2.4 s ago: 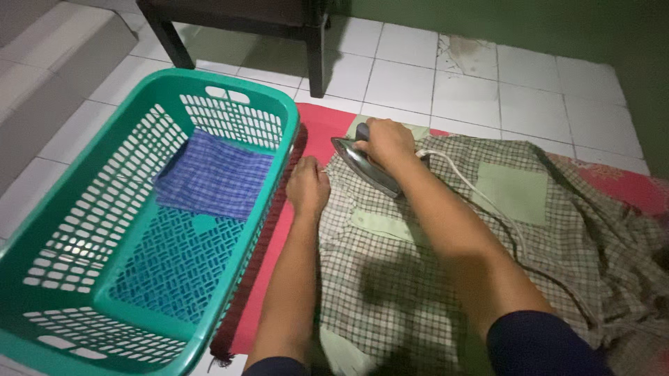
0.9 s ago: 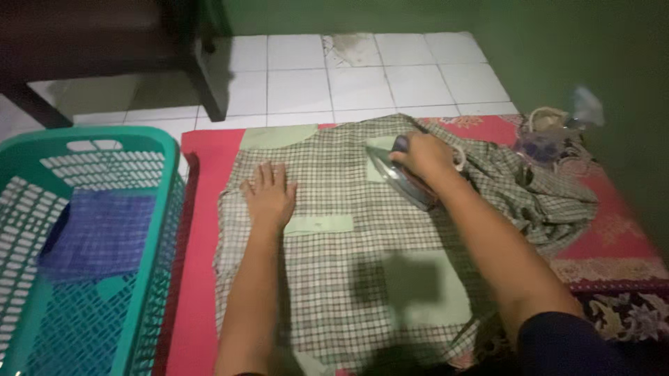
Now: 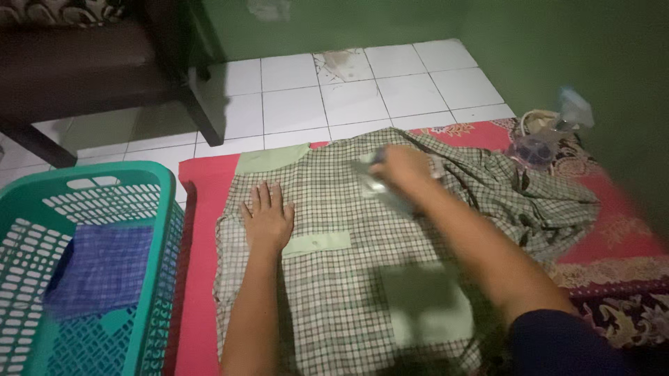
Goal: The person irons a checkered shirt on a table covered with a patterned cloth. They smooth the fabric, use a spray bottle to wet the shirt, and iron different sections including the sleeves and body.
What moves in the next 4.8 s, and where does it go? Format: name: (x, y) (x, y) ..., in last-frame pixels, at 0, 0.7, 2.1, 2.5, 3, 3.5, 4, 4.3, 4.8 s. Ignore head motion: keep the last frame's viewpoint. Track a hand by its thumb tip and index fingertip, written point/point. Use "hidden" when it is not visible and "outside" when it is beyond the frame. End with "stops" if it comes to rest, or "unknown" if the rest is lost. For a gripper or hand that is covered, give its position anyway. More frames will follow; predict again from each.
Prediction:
dark gray electric iron: (391, 190) (425, 182) (446, 222) (425, 298) (472, 338) (489, 341) (441, 280) (452, 217) (399, 179)
left hand: (290, 204)/(275, 184) (341, 200)/(321, 177) (333, 213)/(320, 192) (329, 237)/(327, 222) (352, 262)/(335, 237) (355, 266)/(339, 237) (351, 242)/(334, 219) stops
right hand: (370, 172)/(381, 165) (403, 168)/(415, 155) (417, 203)/(432, 188) (401, 290)/(401, 263) (429, 321)/(431, 291) (453, 318)/(457, 301) (411, 250)/(425, 231) (426, 192)/(442, 182) (382, 162)/(397, 156)

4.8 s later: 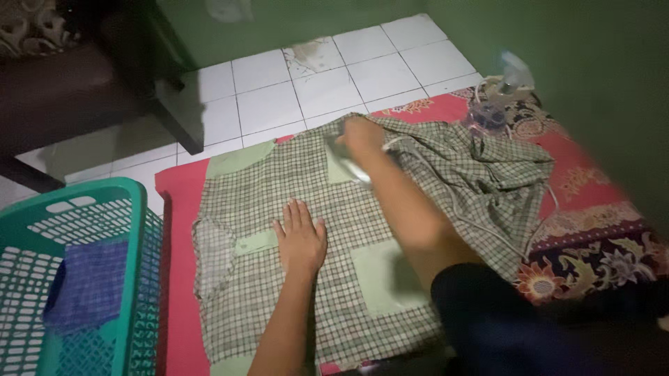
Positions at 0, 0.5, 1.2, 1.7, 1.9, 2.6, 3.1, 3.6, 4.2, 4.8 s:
dark gray electric iron: (349, 157) (302, 171) (372, 178) (383, 265) (404, 287) (501, 244) (592, 225) (599, 201) stops
green checkered shirt: (350, 225) (350, 225) (350, 225) (350, 225) (350, 225) (350, 225) (350, 225) (350, 225) (350, 225) (336, 230)
left hand: (319, 220)/(298, 202) (317, 220)/(295, 201) (312, 217)/(295, 201) (304, 211)/(301, 199) (321, 213)/(317, 201) (430, 216)/(417, 187) (545, 231)/(537, 199) (443, 216)/(437, 197) (373, 320)/(367, 293) (205, 267)/(200, 267)
right hand: (337, 144)/(351, 136) (282, 161)/(291, 147) (356, 164)/(363, 153) (374, 270)/(375, 246) (391, 285)/(400, 262) (491, 233)/(504, 212) (591, 201)/(613, 200) (525, 177)/(530, 165) (313, 157)/(308, 153) (287, 145)/(285, 141)

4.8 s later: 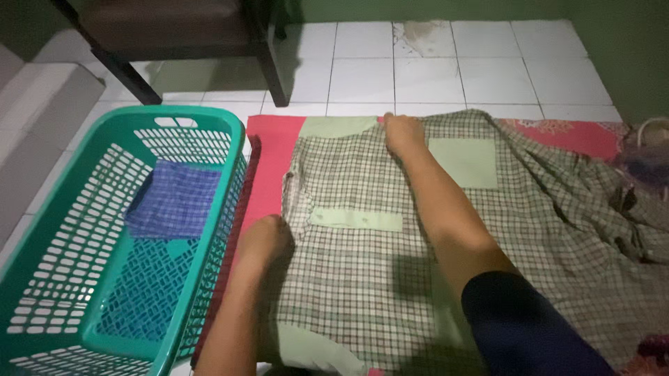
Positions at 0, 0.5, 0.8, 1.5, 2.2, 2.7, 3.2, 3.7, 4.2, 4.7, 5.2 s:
green checkered shirt: (429, 240) (364, 209) (386, 239) (388, 232) (401, 236) (409, 223) (434, 169) (423, 203) (432, 245) (435, 248) (417, 230)
left hand: (281, 232)/(275, 229) (117, 198)/(104, 194) (271, 239)/(270, 222) (413, 329)/(416, 315) (406, 273)/(404, 252) (376, 258)/(368, 243) (335, 149)/(331, 137) (344, 235)/(343, 222) (337, 289)/(338, 276) (339, 309)/(323, 301) (377, 154)/(382, 145)
right hand: (393, 129)/(390, 123) (304, 95)/(306, 77) (315, 143)/(311, 131) (625, 245)/(617, 246) outside outside (641, 52)/(621, 55) (668, 234)/(664, 232) (647, 335)/(648, 334) outside (548, 146)/(547, 150)

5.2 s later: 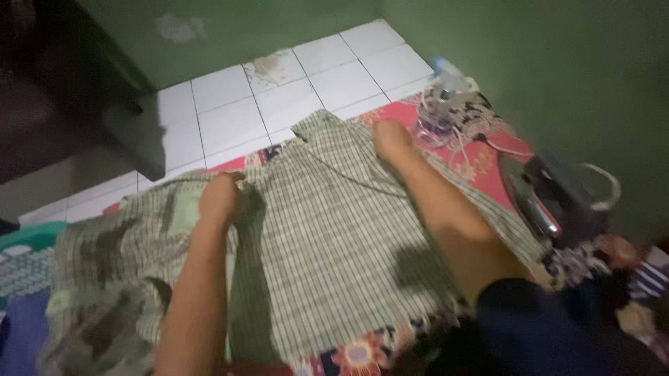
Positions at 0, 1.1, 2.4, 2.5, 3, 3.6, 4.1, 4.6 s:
clear spray bottle: (437, 113) (437, 113) (438, 108) (433, 107) (379, 233) (322, 238) (454, 269) (431, 231)
left hand: (238, 192)/(242, 182) (313, 252)/(297, 220) (387, 279)/(376, 244) (371, 275)/(363, 241) (218, 299)/(195, 286) (189, 287)/(182, 271) (251, 247)/(241, 231) (284, 239)/(268, 223)
right hand: (378, 132)/(381, 135) (397, 196)/(408, 170) (425, 100)/(455, 80) (426, 96)/(455, 73) (333, 186)/(335, 183) (264, 205)/(289, 210) (385, 235)/(412, 246) (374, 182)/(395, 201)

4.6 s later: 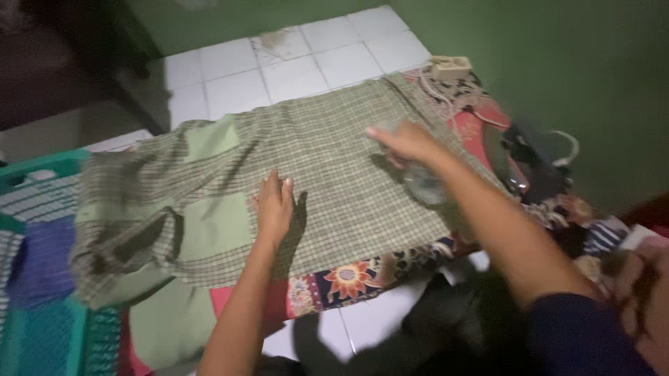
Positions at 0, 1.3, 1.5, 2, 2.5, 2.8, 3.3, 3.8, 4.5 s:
dark gray electric iron: (526, 162) (526, 162) (526, 162) (526, 162) (526, 162) (526, 162) (526, 162) (526, 162) (514, 154)
clear spray bottle: (418, 172) (458, 139) (480, 101) (475, 102) (475, 97) (472, 101) (486, 67) stops
left hand: (288, 183)/(273, 170) (361, 167)/(347, 150) (379, 157)/(365, 141) (396, 160)/(385, 143) (396, 169)/(385, 148) (400, 174)/(392, 149) (414, 167)/(410, 146) (425, 159)/(422, 137) (405, 181)/(404, 157)
right hand: (371, 131)/(389, 152) (441, 95)/(451, 101) (467, 74)/(482, 59) (463, 93)/(492, 73) (492, 115)/(514, 100) (472, 78)/(490, 65) (486, 54)/(499, 38) (484, 60)/(502, 39) (509, 132)/(519, 127)

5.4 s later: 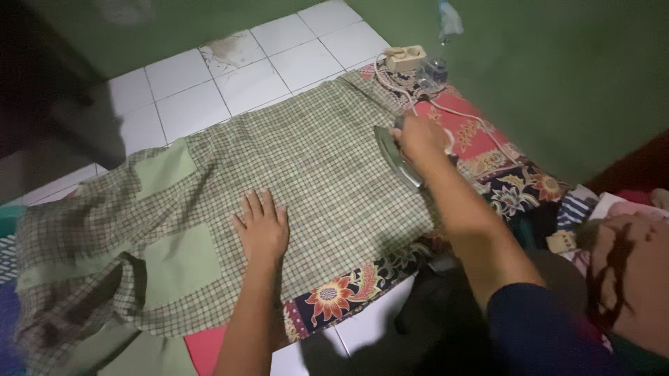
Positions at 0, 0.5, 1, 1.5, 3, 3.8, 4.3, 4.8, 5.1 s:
dark gray electric iron: (406, 156) (318, 146) (366, 153) (386, 201) (235, 235) (140, 271) (182, 308) (209, 248) (164, 230)
left hand: (281, 208)/(261, 192) (270, 214)/(249, 198) (273, 212)/(252, 197) (275, 210)/(253, 194) (155, 251)/(141, 236) (92, 243)/(111, 245) (144, 228)/(146, 218) (172, 249)/(137, 238) (172, 249)/(133, 239)
right hand: (388, 134)/(403, 126) (305, 146)/(314, 134) (356, 143)/(365, 135) (360, 174)/(368, 164) (248, 204)/(252, 183) (154, 270)/(149, 245) (198, 280)/(212, 263) (241, 225)/(242, 208) (163, 224)/(166, 203)

